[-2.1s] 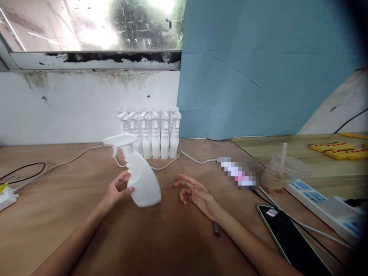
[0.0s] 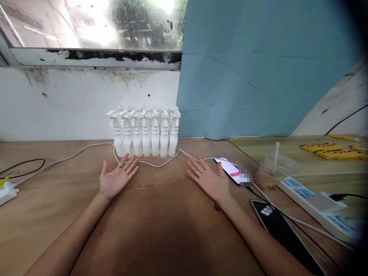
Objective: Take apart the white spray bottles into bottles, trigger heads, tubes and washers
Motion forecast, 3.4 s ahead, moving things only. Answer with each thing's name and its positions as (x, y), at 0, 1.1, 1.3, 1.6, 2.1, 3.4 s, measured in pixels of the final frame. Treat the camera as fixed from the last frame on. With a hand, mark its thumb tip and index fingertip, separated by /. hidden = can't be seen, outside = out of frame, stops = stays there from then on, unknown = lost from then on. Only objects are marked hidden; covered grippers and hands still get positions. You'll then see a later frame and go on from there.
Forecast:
white plastic bottle: (119, 141) (119, 141) (119, 141) (119, 141) (113, 140) (167, 183)
white trigger head: (114, 115) (114, 115) (114, 115) (114, 115) (105, 111) (202, 168)
left hand: (107, 160)/(130, 154) (107, 160)/(134, 156) (108, 160)/(132, 157) (110, 157)/(116, 157) (116, 149)/(112, 147) (157, 203)/(155, 171)
right hand: (220, 160)/(200, 156) (211, 163)/(196, 160) (210, 164)/(197, 160) (209, 165)/(198, 162) (209, 166)/(200, 164) (196, 171)/(198, 171)

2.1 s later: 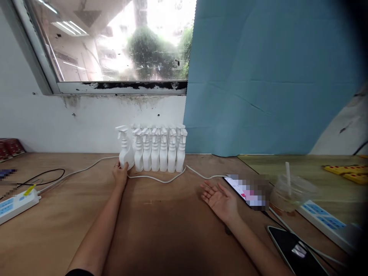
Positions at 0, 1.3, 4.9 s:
white plastic bottle: (126, 154) (174, 199) (97, 157)
white trigger head: (122, 130) (209, 186) (188, 190)
left hand: (128, 163)/(123, 161) (165, 219)/(163, 186) (117, 178)/(114, 175)
right hand: (216, 184)/(207, 182) (203, 189)/(205, 189) (198, 199)/(196, 202)

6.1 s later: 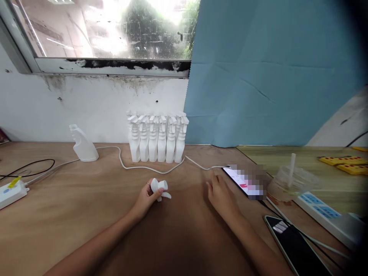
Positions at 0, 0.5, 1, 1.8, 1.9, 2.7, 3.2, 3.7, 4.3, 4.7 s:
white trigger head: (159, 187) (153, 188) (155, 192) (160, 197) (160, 197) (159, 200) (160, 200) (158, 201) (160, 197) (161, 187)
thin metal tool with dark handle: (229, 207) (229, 207) (206, 196) (190, 207) (189, 213) (191, 204) (191, 212) (191, 205) (186, 218) (198, 204)
thin translucent tube: (230, 193) (221, 181) (224, 188) (233, 208) stops
left hand: (162, 188)/(161, 184) (150, 177)/(156, 182) (154, 178)/(158, 184) (164, 185)/(161, 193) (165, 185)/(162, 193) (163, 185)/(162, 195) (165, 188)/(161, 195) (164, 187)/(162, 196) (161, 184)/(163, 190) (165, 192)/(160, 180)
right hand: (207, 182)/(207, 169) (217, 190)/(218, 186) (203, 186)/(198, 184) (183, 208)/(176, 205) (182, 212)/(174, 209) (185, 200)/(179, 208) (181, 209)/(176, 218) (183, 203)/(179, 213) (174, 221)/(165, 210) (188, 198)/(181, 194)

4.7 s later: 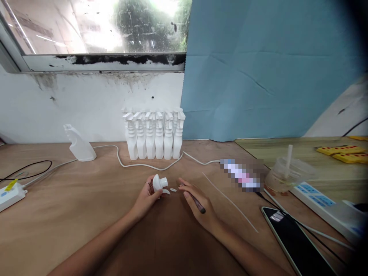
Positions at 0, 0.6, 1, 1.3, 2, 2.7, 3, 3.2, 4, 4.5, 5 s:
white trigger head: (160, 184) (167, 190) (165, 190) (165, 190) (170, 189) (177, 188) (181, 186) (181, 186) (187, 181) (189, 182) (191, 178)
thin metal tool with dark handle: (195, 200) (189, 207) (192, 200) (192, 201) (188, 202) (192, 201) (192, 203) (189, 208) (193, 202) (199, 201) (205, 194)
white plastic bottle: (132, 143) (132, 143) (132, 143) (132, 143) (132, 143) (132, 143) (132, 143) (132, 143) (133, 143) (117, 141) (159, 188)
white trigger head: (128, 117) (128, 117) (128, 117) (128, 117) (128, 117) (128, 117) (128, 117) (128, 117) (129, 117) (100, 113) (190, 147)
left hand: (164, 189)/(159, 177) (166, 194)/(164, 181) (165, 192)/(163, 180) (164, 191)/(162, 186) (167, 198)/(168, 194) (172, 210)/(177, 192) (172, 211)/(178, 190) (153, 176)/(153, 167) (141, 155)/(132, 147) (122, 153)/(116, 150) (141, 185)/(145, 175)
right hand: (187, 194)/(179, 190) (179, 202)/(175, 207) (184, 193)/(179, 197) (184, 194)/(179, 193) (182, 197)/(176, 197) (185, 194)/(177, 191) (185, 194)/(177, 191) (179, 198)/(173, 197) (184, 193)/(180, 195) (189, 191)/(184, 191) (195, 188)/(191, 181)

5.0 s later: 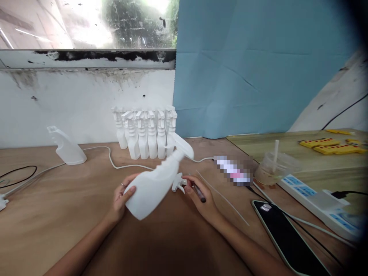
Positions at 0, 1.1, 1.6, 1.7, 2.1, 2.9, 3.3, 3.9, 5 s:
thin metal tool with dark handle: (198, 192) (202, 186) (202, 185) (203, 183) (198, 190) (195, 196) (211, 190) (204, 195) (204, 197)
white plastic bottle: (151, 189) (143, 188) (150, 190) (152, 190) (150, 192) (149, 192) (113, 167) (87, 149) (92, 147)
white trigger head: (181, 146) (191, 189) (192, 188) (193, 188) (189, 192) (190, 201) (203, 191) (197, 196) (194, 195)
thin translucent tube: hidden hidden hidden hidden hidden hidden (163, 169) (162, 185) (172, 170)
left hand: (133, 187)/(137, 176) (124, 181)/(121, 174) (143, 197)/(134, 172) (148, 207)/(145, 179) (142, 206)/(146, 178) (141, 205)/(144, 178) unknown
right hand: (187, 186)/(183, 180) (187, 185)/(184, 182) (183, 187)/(184, 189) (184, 185)/(185, 189) (181, 196)/(183, 188) (183, 201)/(186, 199) (193, 188)/(199, 190) (190, 195)/(193, 196) (188, 192)/(195, 192)

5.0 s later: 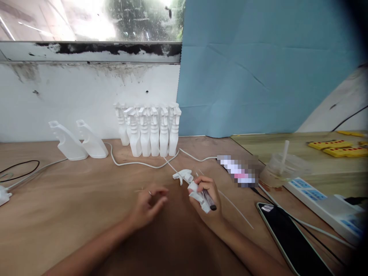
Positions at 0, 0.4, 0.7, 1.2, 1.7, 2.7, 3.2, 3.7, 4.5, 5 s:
thin metal tool with dark handle: (208, 198) (191, 210) (195, 216) (183, 211) (186, 218) (202, 194) (183, 211) (187, 212) (181, 217) (177, 219)
white trigger head: (200, 197) (175, 194) (164, 191) (166, 197) (166, 197) (149, 186) (152, 187) (155, 190) (155, 191) (152, 187)
thin translucent tube: (174, 169) (179, 155) (196, 168) (211, 194) (213, 203) (221, 187) stops
left hand: (163, 199)/(165, 189) (184, 240)/(174, 187) (167, 197)/(170, 184) (165, 200)/(171, 197) (172, 200)/(170, 201) (155, 182)/(153, 184) (159, 181)/(153, 185) (162, 186)/(155, 189) (161, 188)/(156, 189) (157, 181)/(157, 189)
right hand: (190, 192)/(198, 192) (182, 212)/(179, 193) (181, 207)/(177, 194) (180, 200)/(175, 199) (179, 207)/(178, 215) (195, 188)/(188, 185) (178, 208)/(168, 204) (178, 210)/(171, 211) (175, 214)/(165, 216) (171, 215)/(160, 212)

